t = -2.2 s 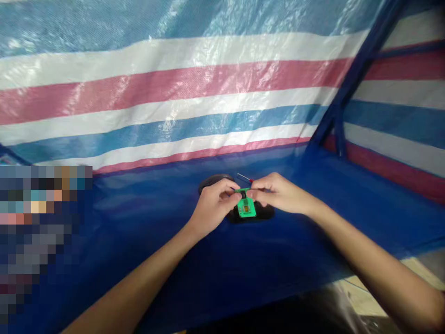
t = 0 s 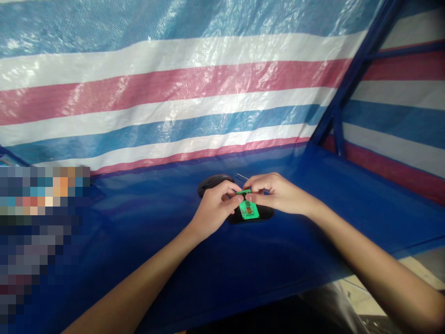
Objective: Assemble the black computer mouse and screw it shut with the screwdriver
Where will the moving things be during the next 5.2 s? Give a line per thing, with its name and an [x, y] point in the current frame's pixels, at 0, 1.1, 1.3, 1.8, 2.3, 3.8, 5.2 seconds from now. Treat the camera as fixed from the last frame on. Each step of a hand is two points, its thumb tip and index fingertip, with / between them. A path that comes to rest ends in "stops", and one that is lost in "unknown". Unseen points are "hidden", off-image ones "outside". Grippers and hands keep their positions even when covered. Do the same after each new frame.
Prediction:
green and orange mouse circuit board: [248, 204] [246, 199] [244, 195] [245, 204] [243, 206] [247, 198] [246, 198]
left hand: [244, 198]/[242, 195] [242, 193]/[241, 189] [240, 190]/[239, 186] [244, 197]/[242, 193] [249, 200]/[246, 199] [240, 193]/[243, 185] [241, 198]/[248, 181]
right hand: [247, 197]/[258, 205] [245, 197]/[251, 202] [244, 201]/[249, 206] [246, 210]/[250, 214] [245, 215]/[245, 219] [246, 198]/[257, 205] [244, 196]/[253, 208]

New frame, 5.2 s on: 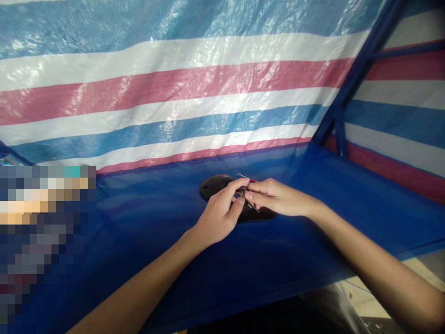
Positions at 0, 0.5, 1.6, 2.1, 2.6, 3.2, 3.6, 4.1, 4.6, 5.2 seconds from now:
left hand: [243, 198]/[249, 181] [241, 192]/[237, 177] [240, 190]/[243, 185] [239, 194]/[240, 190] [238, 194]/[240, 190] [240, 197]/[243, 200] [238, 200]/[240, 203] [238, 200]/[239, 206] [239, 200]/[238, 204] [241, 200]/[240, 202]
right hand: [246, 196]/[255, 208] [248, 193]/[255, 200] [245, 193]/[247, 194] [246, 197]/[248, 197] [246, 198]/[249, 198] stops

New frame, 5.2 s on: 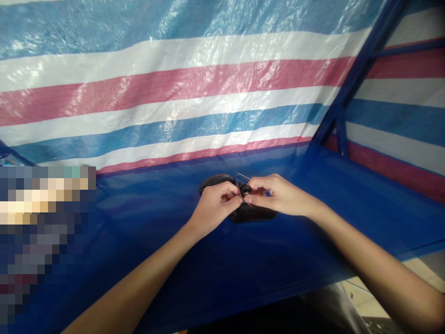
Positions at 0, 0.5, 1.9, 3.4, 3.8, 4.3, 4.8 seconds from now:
green and orange mouse circuit board: [244, 194] [245, 194] [246, 196] [249, 190] [251, 196] [249, 199] [249, 202]
left hand: [241, 199]/[240, 202] [243, 199]/[242, 202] [242, 202]/[242, 205] [246, 211]/[246, 212] [238, 210]/[240, 203] [242, 211]/[242, 201] [236, 212]/[242, 204]
right hand: [247, 200]/[252, 200] [247, 200]/[253, 200] [247, 212]/[241, 198] [247, 198]/[242, 189] [250, 204]/[248, 200] [252, 208]/[249, 201] [255, 209]/[254, 207]

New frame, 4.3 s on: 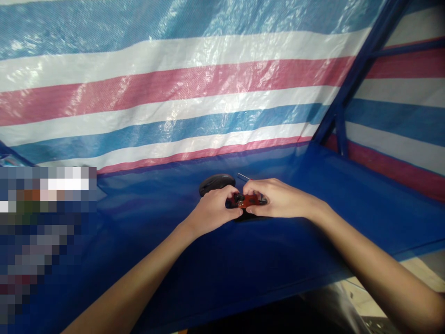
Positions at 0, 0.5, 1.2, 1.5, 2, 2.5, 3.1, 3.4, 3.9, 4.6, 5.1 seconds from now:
green and orange mouse circuit board: [249, 199] [249, 202] [247, 205] [248, 205] [247, 206] stops
left hand: [242, 211]/[242, 201] [236, 212]/[242, 204] [235, 214]/[242, 204] [241, 217]/[243, 203] [242, 215]/[241, 205] [243, 211]/[243, 205] [241, 211]/[243, 205] [241, 211]/[242, 203] [242, 211]/[243, 205] [243, 211]/[242, 202] [224, 186]/[222, 176]
right hand: [252, 208]/[249, 201] [255, 209]/[254, 207] [250, 216]/[251, 212] [250, 215]/[250, 212] [248, 206]/[245, 208] [249, 207]/[246, 209] [249, 208]/[247, 210] [250, 208]/[246, 210] [251, 208]/[249, 213] [250, 204]/[257, 212] [251, 195]/[254, 205]

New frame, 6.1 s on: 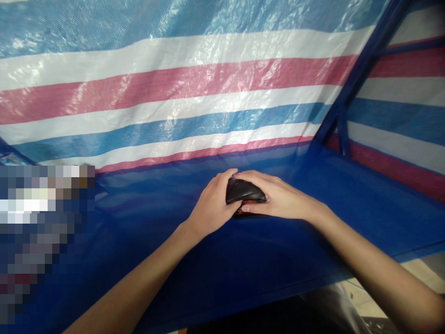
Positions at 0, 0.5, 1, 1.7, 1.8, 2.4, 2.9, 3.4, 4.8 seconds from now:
black mouse top shell: [245, 191] [246, 192] [248, 182] [250, 184] [250, 184] [251, 187] [251, 188] [250, 193] [251, 193]
left hand: [238, 198]/[238, 171] [241, 200]/[239, 171] [235, 190]/[237, 171] [242, 193]/[237, 182] [242, 194]/[236, 182] [242, 198]/[236, 188] [243, 199]/[237, 190] [246, 204]/[237, 198] [244, 200]/[242, 193]
right hand: [246, 209]/[233, 179] [246, 206]/[234, 180] [248, 191]/[243, 172] [251, 195]/[245, 175] [251, 196]/[245, 176] [252, 198]/[244, 178] [252, 199]/[244, 179] [253, 205]/[243, 186] [254, 203]/[243, 186]

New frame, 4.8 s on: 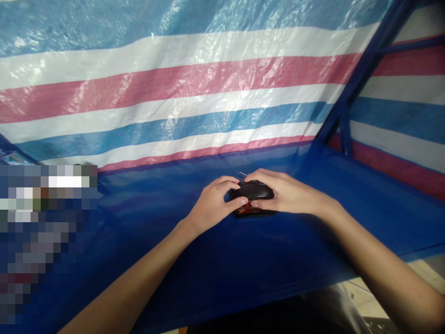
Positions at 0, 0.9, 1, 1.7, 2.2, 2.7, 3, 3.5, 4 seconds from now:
left hand: [245, 199]/[243, 192] [240, 194]/[243, 193] [239, 194]/[243, 193] [236, 192]/[242, 195] [235, 191]/[242, 194] [235, 192]/[241, 195] [238, 194]/[239, 182] [250, 222]/[252, 186] [246, 217]/[246, 187]
right hand: [255, 203]/[244, 185] [255, 203]/[245, 187] [255, 204]/[245, 187] [255, 205]/[243, 188] [254, 205]/[244, 188] [254, 205]/[244, 189] [255, 207]/[241, 187] [260, 212]/[240, 190] [258, 215]/[239, 192]

